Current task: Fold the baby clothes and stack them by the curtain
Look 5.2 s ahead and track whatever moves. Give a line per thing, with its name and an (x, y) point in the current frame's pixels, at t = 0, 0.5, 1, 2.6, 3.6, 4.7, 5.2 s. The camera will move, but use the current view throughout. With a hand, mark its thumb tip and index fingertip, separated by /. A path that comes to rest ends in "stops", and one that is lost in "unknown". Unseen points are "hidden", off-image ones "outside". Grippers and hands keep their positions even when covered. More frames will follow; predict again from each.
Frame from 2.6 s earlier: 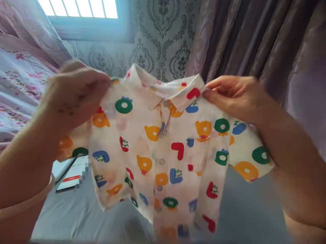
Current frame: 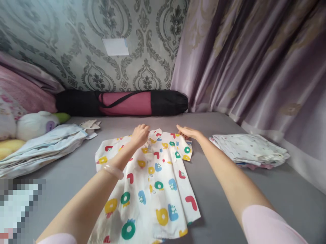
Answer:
white baby shirt with colorful letters: (149, 179) (150, 175) (149, 178) (149, 179) (150, 174) (144, 183) (143, 183)
left hand: (148, 132)/(149, 131) (165, 142)/(164, 136) (167, 143)/(164, 135) (109, 145)/(105, 148) (93, 155)/(87, 157) (94, 224)/(88, 221) unknown
right hand: (174, 126)/(178, 137) (185, 133)/(183, 134) (188, 137)/(189, 138) (130, 142)/(131, 135) (142, 138)/(141, 130) (193, 202)/(188, 188) (197, 211)/(189, 208)

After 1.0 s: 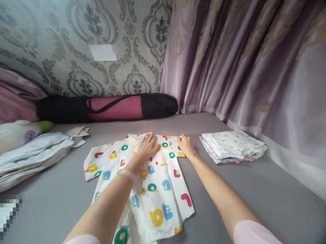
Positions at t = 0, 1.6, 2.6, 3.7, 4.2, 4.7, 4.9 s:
white baby shirt with colorful letters: (143, 182) (142, 182) (143, 177) (137, 186) (136, 186) (140, 185) (138, 184)
left hand: (159, 145)/(156, 137) (99, 150)/(94, 154) (81, 163)/(75, 166) (83, 234)/(76, 233) unknown
right hand: (179, 138)/(180, 138) (121, 147)/(123, 139) (133, 141)/(132, 133) (185, 199)/(180, 186) (189, 207)/(182, 205) (189, 174)/(190, 180) (180, 152)/(184, 160)

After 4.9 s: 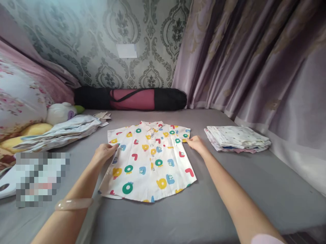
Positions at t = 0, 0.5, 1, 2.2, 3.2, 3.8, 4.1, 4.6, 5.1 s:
left hand: (121, 145)/(116, 153) (119, 146)/(118, 149) (148, 155)/(145, 145) (148, 173)/(147, 161) (152, 185)/(154, 168) (155, 190)/(160, 169) (155, 191)/(159, 170) stops
right hand: (186, 139)/(189, 146) (190, 140)/(190, 139) (166, 148)/(167, 139) (153, 156)/(154, 146) (163, 134)/(160, 140) (153, 125)/(157, 121) (145, 126)/(147, 120) (137, 130)/(136, 126) (129, 135)/(130, 129)

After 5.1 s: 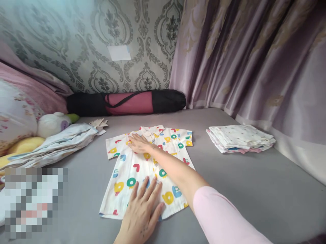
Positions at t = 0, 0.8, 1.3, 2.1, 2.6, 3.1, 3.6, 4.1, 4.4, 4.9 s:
white baby shirt with colorful letters: (148, 168) (148, 168) (148, 168) (149, 168) (154, 169) (151, 170) (155, 168) (147, 170) stops
left hand: (159, 204)/(163, 183) (162, 207)/(161, 183) (164, 194)/(164, 184) (195, 140)/(190, 137) (175, 126)/(175, 126) (156, 134)/(153, 134) (156, 136)/(155, 132) (187, 199)/(191, 192) (188, 213)/(191, 192) (186, 208)/(188, 191)
right hand: (128, 143)/(129, 137) (172, 155)/(171, 144) (188, 171)/(184, 163) (194, 174)/(194, 174) (194, 182)/(188, 167) (184, 196)/(173, 191) (192, 195)/(191, 203) (166, 140)/(163, 134) (158, 137)/(161, 130) (156, 136)/(158, 129)

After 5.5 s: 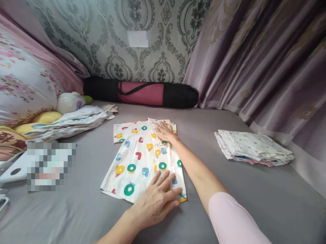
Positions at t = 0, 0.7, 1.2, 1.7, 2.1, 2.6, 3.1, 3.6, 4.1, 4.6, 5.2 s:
white baby shirt with colorful letters: (148, 160) (148, 160) (148, 160) (148, 160) (148, 160) (148, 160) (148, 160) (143, 161) (141, 162) (154, 168) (157, 164)
left hand: (176, 205)/(183, 193) (171, 192)/(175, 192) (159, 175)/(160, 177) (158, 173)/(159, 177) (158, 174)/(160, 180) (158, 175)/(160, 180) (109, 174)/(108, 173) (108, 177)/(107, 183) (107, 179)/(109, 183) (131, 183)/(135, 182) (133, 185)/(139, 181)
right hand: (156, 129)/(156, 123) (170, 139)/(171, 131) (166, 177)/(167, 160) (166, 160)/(164, 165) (158, 141)/(157, 140) (158, 127)/(158, 123) (161, 126)/(162, 121) (111, 130)/(115, 129) (122, 124)/(120, 126) (150, 121)/(149, 119) (159, 132)/(163, 126)

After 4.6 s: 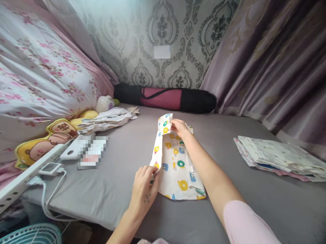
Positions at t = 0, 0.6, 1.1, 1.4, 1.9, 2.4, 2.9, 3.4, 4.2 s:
left hand: (156, 173)/(158, 173) (156, 176)/(161, 174) (157, 175)/(161, 167) (162, 180)/(165, 166) (162, 187)/(165, 172) (161, 188)/(165, 176) (155, 191)/(162, 188) (131, 178)/(143, 175) (156, 180)/(157, 164)
right hand: (170, 122)/(170, 121) (177, 134)/(181, 128) (168, 129)/(167, 126) (158, 129)/(160, 125) (159, 126)/(160, 123) (161, 129)/(162, 124) (153, 138)/(157, 131) (148, 151)/(153, 140) (176, 170)/(177, 153)

